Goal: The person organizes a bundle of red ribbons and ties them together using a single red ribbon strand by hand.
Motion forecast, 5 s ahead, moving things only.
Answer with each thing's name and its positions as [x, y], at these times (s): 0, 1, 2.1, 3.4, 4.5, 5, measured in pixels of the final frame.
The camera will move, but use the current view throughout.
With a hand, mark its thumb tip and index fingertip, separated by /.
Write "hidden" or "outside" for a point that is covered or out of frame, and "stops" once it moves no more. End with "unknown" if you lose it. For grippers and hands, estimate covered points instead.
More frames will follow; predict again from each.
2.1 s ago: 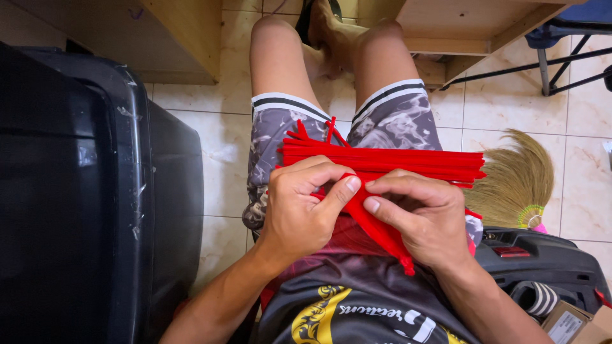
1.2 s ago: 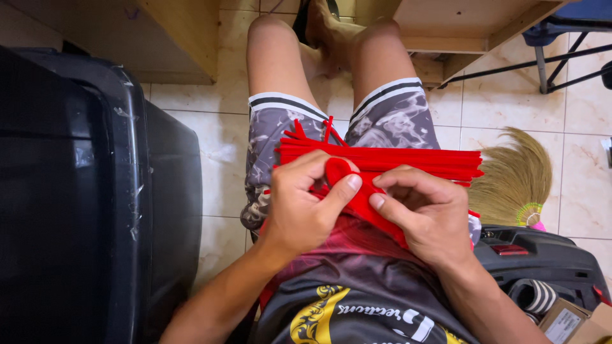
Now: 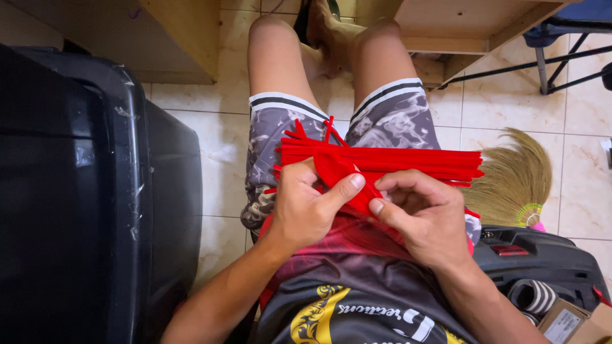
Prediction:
red leaf-shaped pipe cleaner petal: [350, 185] [340, 183] [369, 203] [362, 207] [354, 194] [347, 186]
left hand: [357, 176]/[357, 179] [364, 182]/[363, 191] [350, 175]/[356, 188] [360, 184]/[354, 195] [373, 183]/[344, 203] [368, 178]/[349, 195]
right hand: [371, 203]/[378, 189] [378, 200]/[379, 193] [377, 191]/[379, 175] [369, 208]/[375, 196] [368, 209]/[375, 196] [362, 212]/[363, 200]

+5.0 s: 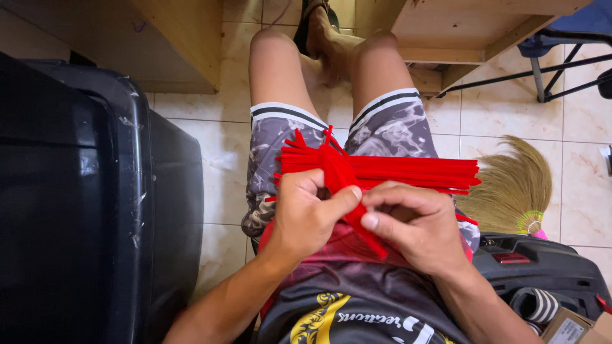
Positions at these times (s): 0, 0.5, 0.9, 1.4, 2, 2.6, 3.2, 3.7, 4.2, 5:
red leaf-shaped pipe cleaner petal: [346, 194] [389, 174] [391, 169] [389, 172] [379, 168] [384, 181] [378, 184] [377, 199] [371, 210] [340, 199]
left hand: [367, 186]/[348, 203] [379, 204]/[363, 173] [363, 204]/[359, 204] [361, 199]/[357, 208] [363, 206]/[354, 220] [369, 222]/[367, 237] [365, 220]/[361, 234] [386, 238]/[396, 228] [385, 243]/[394, 239] [324, 194]/[349, 231]
right hand: [361, 220]/[362, 208] [366, 190]/[372, 182] [364, 184]/[372, 189] [368, 191]/[378, 192] [364, 198]/[377, 183] [352, 208]/[360, 202] [381, 162]/[384, 160] [368, 178]/[366, 178] [355, 185]/[362, 197] [401, 159]/[367, 162]

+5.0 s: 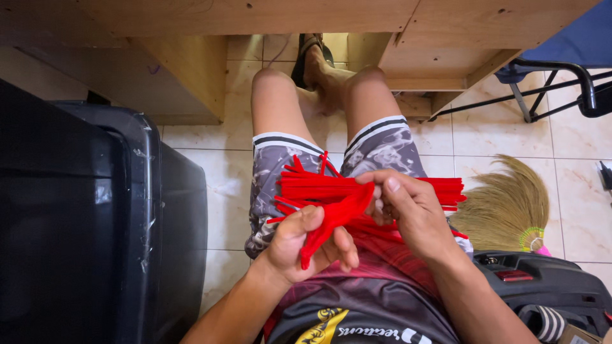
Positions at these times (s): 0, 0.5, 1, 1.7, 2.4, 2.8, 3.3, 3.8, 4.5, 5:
red leaf-shaped pipe cleaner petal: [335, 217] [355, 234] [344, 215] [343, 216] [326, 200] [366, 52] hidden hidden hidden hidden
left hand: [320, 212]/[344, 246] [375, 251]/[379, 265] [353, 223]/[377, 246] [343, 200]/[351, 196] [312, 174]/[317, 168] [326, 193]/[324, 181] [335, 208]/[339, 188] [328, 205]/[334, 192] [323, 185]/[322, 183] [316, 194]/[320, 179]
right hand: [388, 178]/[359, 182] [355, 213]/[351, 202] [388, 172]/[356, 181] [338, 220]/[333, 244] [345, 214]/[338, 210] [368, 63]/[374, 68] outside [380, 207]/[373, 188] [377, 185]/[377, 185] [377, 190]/[373, 188]

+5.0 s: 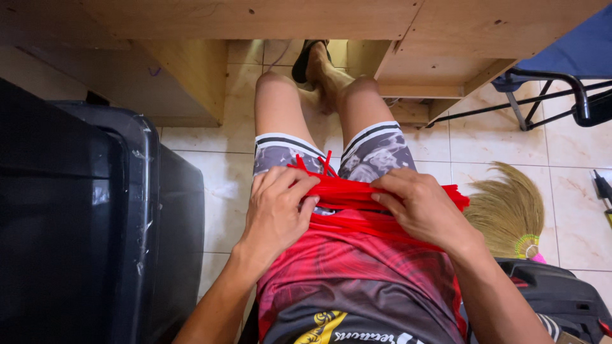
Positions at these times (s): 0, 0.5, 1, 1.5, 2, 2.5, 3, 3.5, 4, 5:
small bunch of red pipe cleaners: hidden [392, 168] [355, 203] [360, 199] [354, 202] [338, 223] [329, 219] [351, 204] [346, 207] [353, 207]
single red pipe cleaner: hidden [406, 156] [386, 191] [391, 192] [386, 194] [439, 159] [415, 186] [408, 215] [400, 219] [364, 210]
left hand: [314, 199]/[318, 183] [303, 182]/[288, 163] [366, 207]/[364, 213] [370, 211]/[363, 218] [359, 209]/[358, 216] [353, 234]/[362, 237] [343, 223]/[349, 219] [360, 213]/[346, 216] [357, 202]/[344, 231] [360, 221]/[361, 216]
right hand: [375, 196]/[371, 193] [409, 181]/[402, 180] [371, 211]/[371, 201] [370, 208]/[373, 194] [372, 207]/[369, 205] [427, 165]/[419, 154] [408, 200]/[395, 198] [361, 227]/[359, 220] [355, 231]/[349, 229] [369, 206]/[366, 200]

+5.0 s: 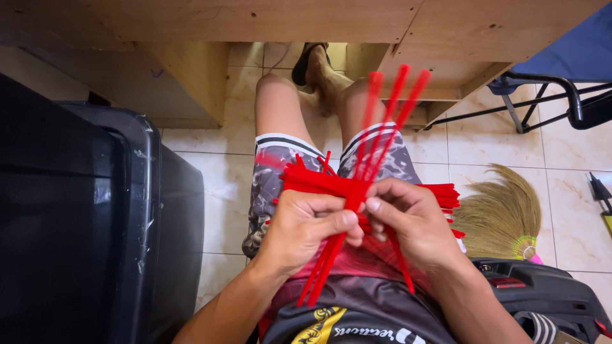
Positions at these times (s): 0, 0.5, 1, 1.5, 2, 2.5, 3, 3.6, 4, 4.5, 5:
small bunch of red pipe cleaners: [352, 205] [355, 213] [355, 212] [348, 212] [340, 204] [335, 205] [336, 206] [338, 211] [339, 214] [338, 218] [336, 219]
single red pipe cleaner: [363, 208] [357, 213] [357, 215] [356, 228] [364, 219] [357, 219] [357, 225] [357, 225] [360, 225] [361, 229] [358, 233]
left hand: [359, 219]/[360, 214] [365, 226]/[361, 212] [358, 223]/[353, 215] [353, 214]/[352, 211] [344, 208]/[346, 194] [341, 208]/[346, 200] [334, 212]/[339, 211] [342, 220]/[338, 216] [348, 223]/[340, 218] [347, 228]/[339, 221] [344, 230]/[337, 220]
right hand: [368, 204]/[365, 199] [361, 219]/[367, 203] [363, 220]/[370, 213] [379, 214]/[339, 225] [358, 221]/[350, 214] [356, 223]/[352, 228] [359, 238]/[359, 240] [363, 238]/[361, 241] [369, 236]/[369, 241] [369, 242]/[370, 249] [345, 239]/[341, 226]

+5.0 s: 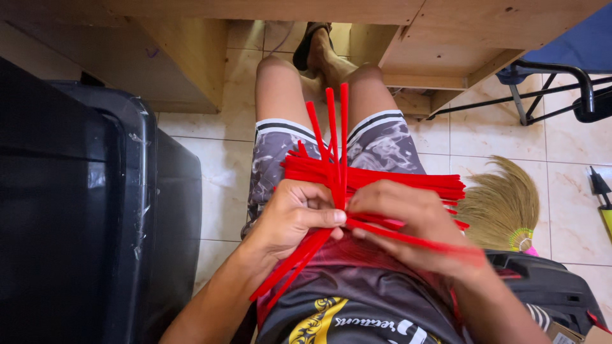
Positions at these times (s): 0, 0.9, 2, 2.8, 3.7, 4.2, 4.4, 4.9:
small bunch of red pipe cleaners: [339, 210] [348, 216] [350, 217] [345, 215] [353, 216] [343, 208] [347, 211] [340, 193]
single red pipe cleaner: [363, 226] [371, 225] [369, 223] [366, 222] [369, 219] [359, 211] [360, 219] [355, 197]
left hand: [348, 221]/[341, 212] [359, 227]/[363, 207] [357, 227]/[360, 221] [357, 227]/[361, 209] [357, 224]/[364, 209] [350, 217]/[350, 198] [353, 222]/[355, 199] [342, 191]/[340, 183]
right hand: [349, 232]/[346, 218] [366, 228]/[360, 238] [377, 241]/[368, 237] [386, 235]/[372, 231] [360, 221]/[362, 226] [376, 215]/[372, 207] [366, 219]/[361, 214] [354, 202]/[349, 207]

